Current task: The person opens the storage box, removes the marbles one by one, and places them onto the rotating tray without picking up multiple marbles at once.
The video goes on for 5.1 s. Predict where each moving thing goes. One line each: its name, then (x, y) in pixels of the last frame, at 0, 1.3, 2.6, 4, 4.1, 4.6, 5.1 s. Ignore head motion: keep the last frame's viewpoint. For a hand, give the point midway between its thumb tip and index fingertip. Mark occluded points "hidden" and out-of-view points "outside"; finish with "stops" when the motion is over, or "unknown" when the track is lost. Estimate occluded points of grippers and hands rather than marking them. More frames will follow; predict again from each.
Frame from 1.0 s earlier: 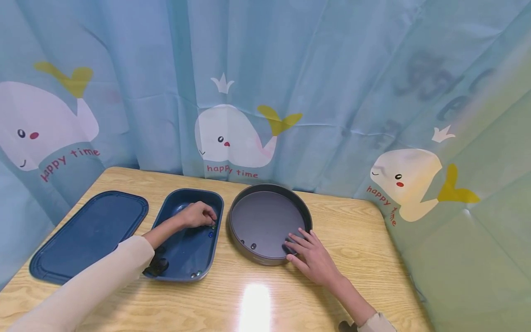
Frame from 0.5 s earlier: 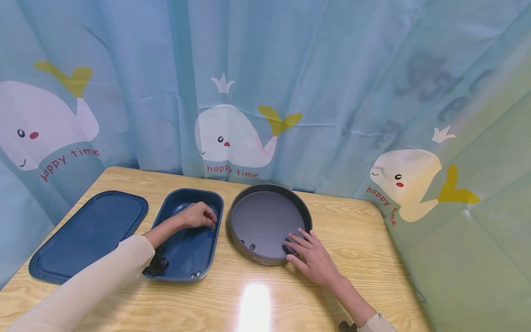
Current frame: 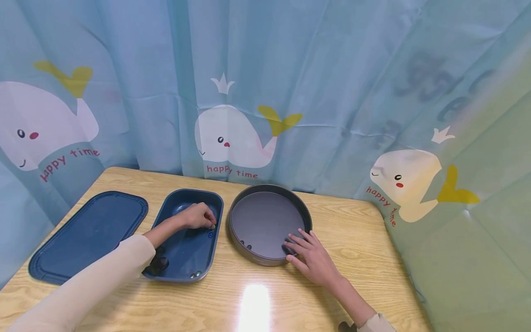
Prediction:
yellow-green glass marble: (213, 226) (240, 206) (267, 216) stops
left hand: (213, 226) (240, 207) (266, 217) (268, 217) (267, 217) (270, 211) (253, 197)

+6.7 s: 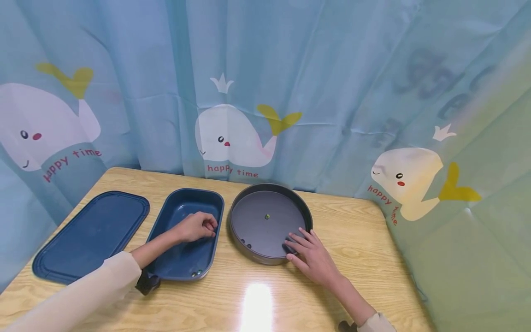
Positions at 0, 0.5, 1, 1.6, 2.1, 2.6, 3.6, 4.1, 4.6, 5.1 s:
blue glass marble: (212, 232) (212, 234) (213, 233) (223, 213) (242, 207) (255, 202) (258, 204) stops
left hand: (214, 233) (213, 237) (213, 233) (224, 214) (243, 208) (256, 202) (260, 204) stops

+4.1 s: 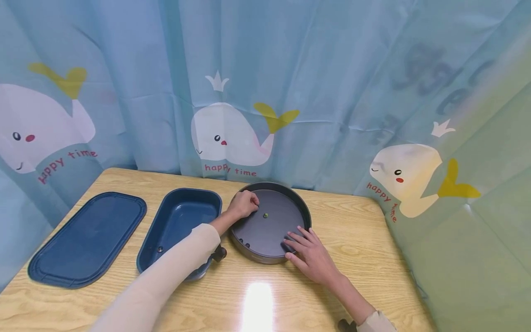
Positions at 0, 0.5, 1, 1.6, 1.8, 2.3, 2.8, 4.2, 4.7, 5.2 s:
left hand: (258, 206) (259, 207) (259, 206) (261, 199) (256, 194) (223, 193) (187, 207) unknown

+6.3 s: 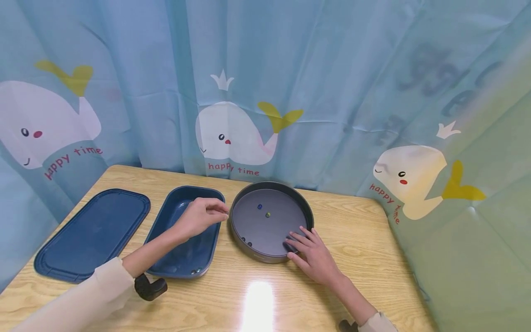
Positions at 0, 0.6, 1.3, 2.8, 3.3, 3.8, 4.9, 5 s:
dark reddish glass marble: (227, 216) (246, 214) (257, 211) (260, 217) stops
left hand: (227, 215) (246, 214) (259, 211) (263, 217) stops

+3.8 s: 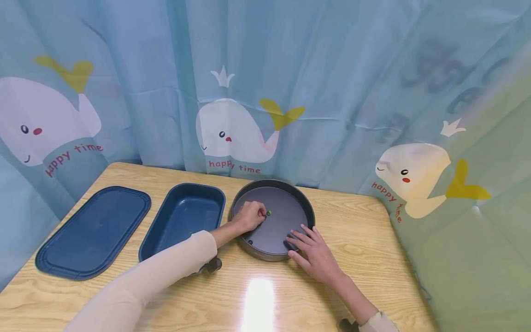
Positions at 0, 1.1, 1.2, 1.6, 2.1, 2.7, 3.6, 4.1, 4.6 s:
dark reddish glass marble: (264, 218) (264, 217) (264, 218) (244, 237) stops
left hand: (264, 218) (264, 215) (264, 214) (264, 211) (240, 201) (215, 190) (199, 197) (197, 230) (199, 262)

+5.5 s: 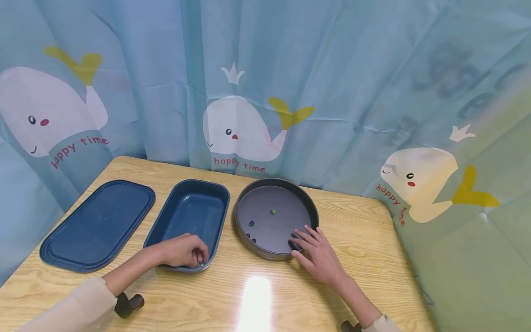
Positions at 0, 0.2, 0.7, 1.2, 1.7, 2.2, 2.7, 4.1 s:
dark glass marble: hidden hidden (200, 256) (218, 218) (240, 206) (252, 202) (263, 201) (270, 209)
left hand: (200, 268) (200, 266) (203, 258) (219, 220) (239, 207) (253, 202) (263, 201) (270, 204)

